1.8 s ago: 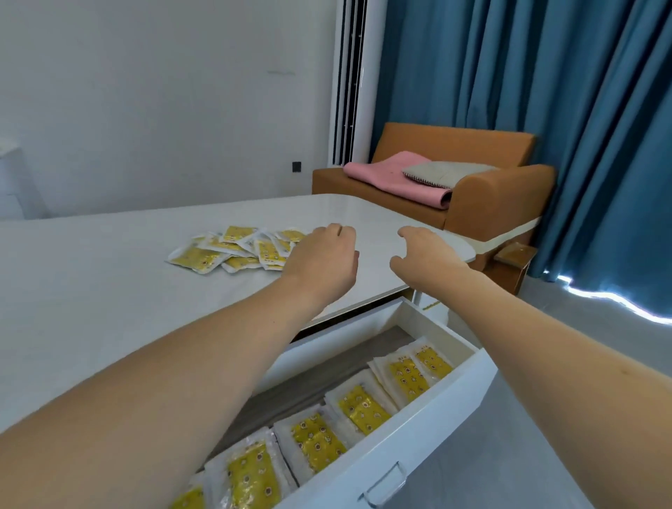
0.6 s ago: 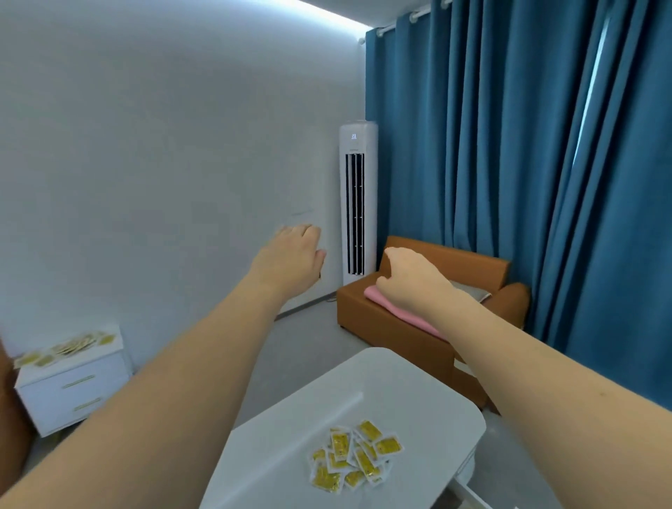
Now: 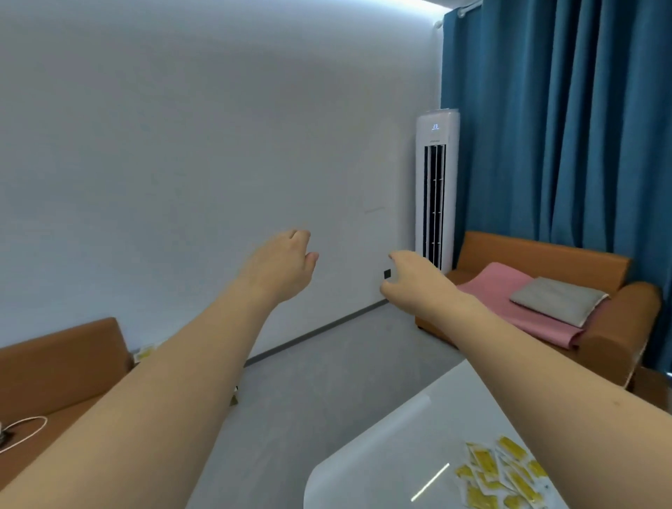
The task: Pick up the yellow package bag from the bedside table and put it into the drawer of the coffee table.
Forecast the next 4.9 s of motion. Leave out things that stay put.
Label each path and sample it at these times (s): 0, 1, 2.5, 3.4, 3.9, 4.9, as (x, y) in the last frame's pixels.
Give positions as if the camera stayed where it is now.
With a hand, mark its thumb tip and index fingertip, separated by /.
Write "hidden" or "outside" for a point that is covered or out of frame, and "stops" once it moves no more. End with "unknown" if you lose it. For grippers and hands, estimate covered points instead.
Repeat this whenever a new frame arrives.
bunch of yellow packets: (153, 356) (153, 356) (153, 356) (150, 354) (150, 350) (174, 259)
bunch of yellow packets: hidden hidden (175, 335) (172, 335) (175, 330) (204, 252)
left hand: (313, 248)/(303, 237) (156, 241)/(156, 235) (149, 351)/(147, 347) (154, 347)/(139, 351) (147, 347)/(147, 349) (171, 254)/(171, 253)
right hand: (391, 281)/(395, 266) (195, 254)/(203, 249) (174, 333)/(187, 334) (171, 341)/(185, 334) (177, 334)/(181, 335) (205, 257)/(211, 255)

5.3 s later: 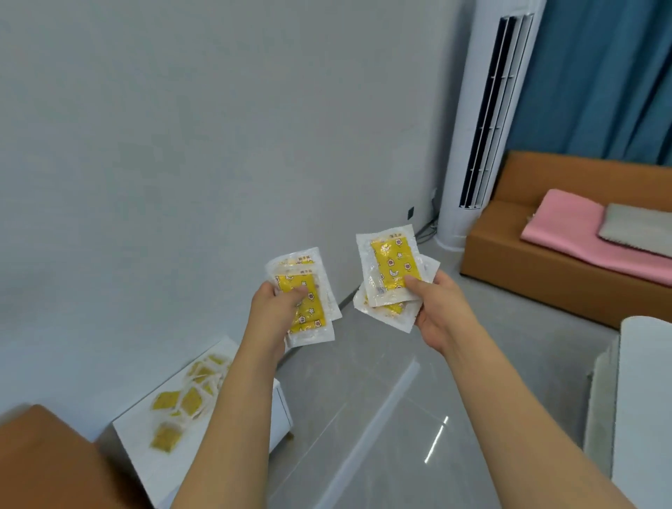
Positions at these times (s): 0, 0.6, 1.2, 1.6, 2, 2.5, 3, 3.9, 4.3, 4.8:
bunch of yellow packets: (302, 297) (570, 384) outside outside hidden hidden hidden outside outside outside
bunch of yellow packets: (394, 271) outside outside outside hidden hidden hidden outside outside outside
left hand: (306, 289)/(300, 280) (563, 361)/(546, 349) outside outside unknown
right hand: (404, 283)/(405, 267) outside outside outside unknown

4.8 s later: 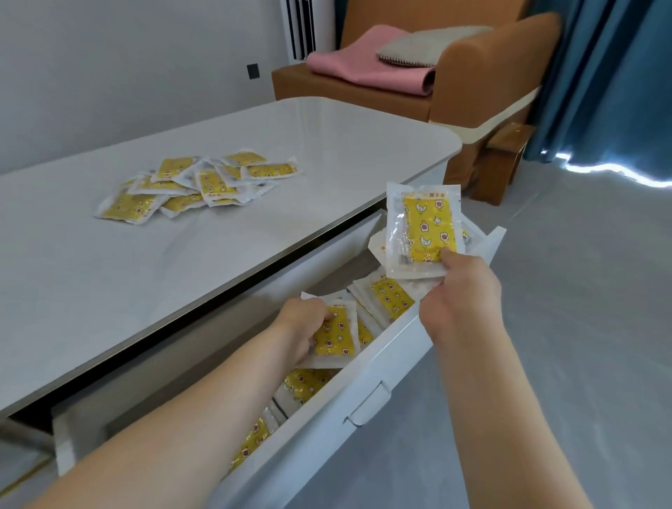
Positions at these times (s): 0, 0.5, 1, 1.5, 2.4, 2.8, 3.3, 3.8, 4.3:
bunch of yellow packets: (334, 331) (339, 340) (302, 362) (303, 371) (295, 388) stops
bunch of yellow packets: (427, 231) (406, 229) (374, 237) (358, 248) (286, 329) (258, 352) (227, 387) (151, 477) (143, 502)
yellow packet: hidden hidden hidden hidden (224, 404) (242, 421) (214, 434) stops
left hand: (329, 308)/(313, 304) (327, 324)/(321, 315) (279, 345)/(280, 333) (282, 364)/(264, 355) (217, 367)/(215, 371) (231, 385)/(234, 386) (225, 358)/(228, 340) (154, 439)/(163, 428) (153, 433)/(150, 438)
right hand: (435, 247)/(439, 237) (411, 246)/(418, 234) (384, 250)/(393, 234) (374, 263)/(379, 248) (313, 294)/(301, 299) (287, 311)/(281, 324) (253, 340)/(249, 351) (231, 352)/(235, 336) (228, 355)/(234, 333)

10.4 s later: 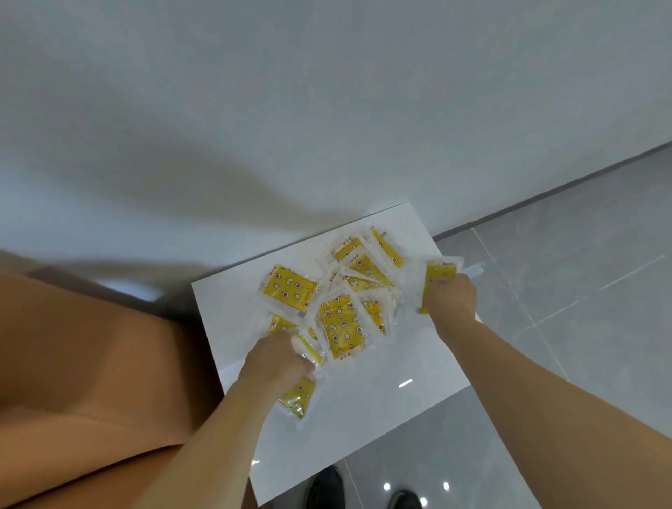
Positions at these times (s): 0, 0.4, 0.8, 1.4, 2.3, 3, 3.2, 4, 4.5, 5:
bunch of yellow packets: (295, 390) (266, 363) (265, 362) (316, 340) hidden hidden hidden hidden hidden hidden
bunch of yellow packets: (438, 283) (354, 316) (342, 314) (494, 298) hidden hidden hidden hidden hidden hidden
left hand: (314, 370)/(302, 340) (284, 344)/(274, 336) (281, 338)/(272, 331) (332, 296)/(309, 292) unknown
right hand: (442, 281)/(444, 285) (342, 323)/(350, 324) (344, 320)/(346, 312) (486, 286)/(493, 288) unknown

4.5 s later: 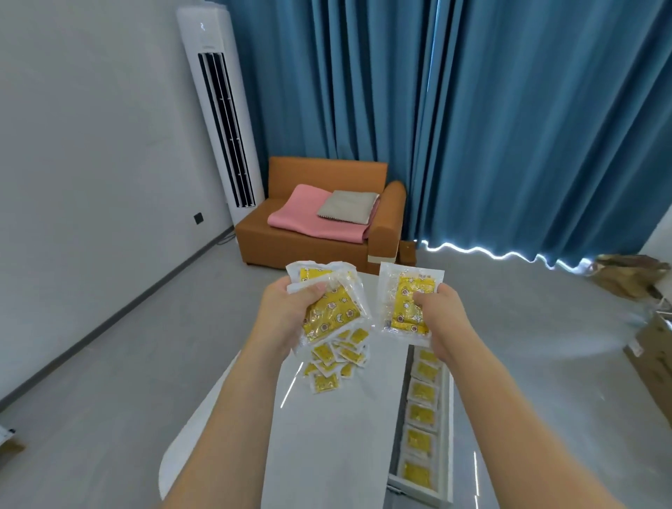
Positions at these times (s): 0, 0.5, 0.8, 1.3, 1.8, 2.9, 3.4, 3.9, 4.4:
bunch of yellow packets: (330, 304) (474, 277) (506, 266) (485, 249) (442, 314) (424, 355) (427, 354) (432, 354) (433, 353)
bunch of yellow packets: (411, 302) (531, 277) (550, 264) (520, 247) (464, 304) (450, 327) (448, 326) (446, 329) (442, 331)
left hand: (326, 286)/(322, 282) (468, 261)/(457, 259) (494, 252)/(492, 251) (476, 241)/(475, 242) (435, 309)/(437, 310) (423, 350)/(419, 350) (420, 341)/(417, 347) (430, 353)/(424, 359) (418, 353)/(419, 350)
right hand: (419, 296)/(415, 290) (540, 271)/(535, 264) (557, 260)/(552, 255) (522, 243)/(518, 240) (467, 301)/(465, 302) (451, 325)/(453, 326) (449, 322)/(451, 323) (447, 324)/(447, 323) (446, 323)/(445, 327)

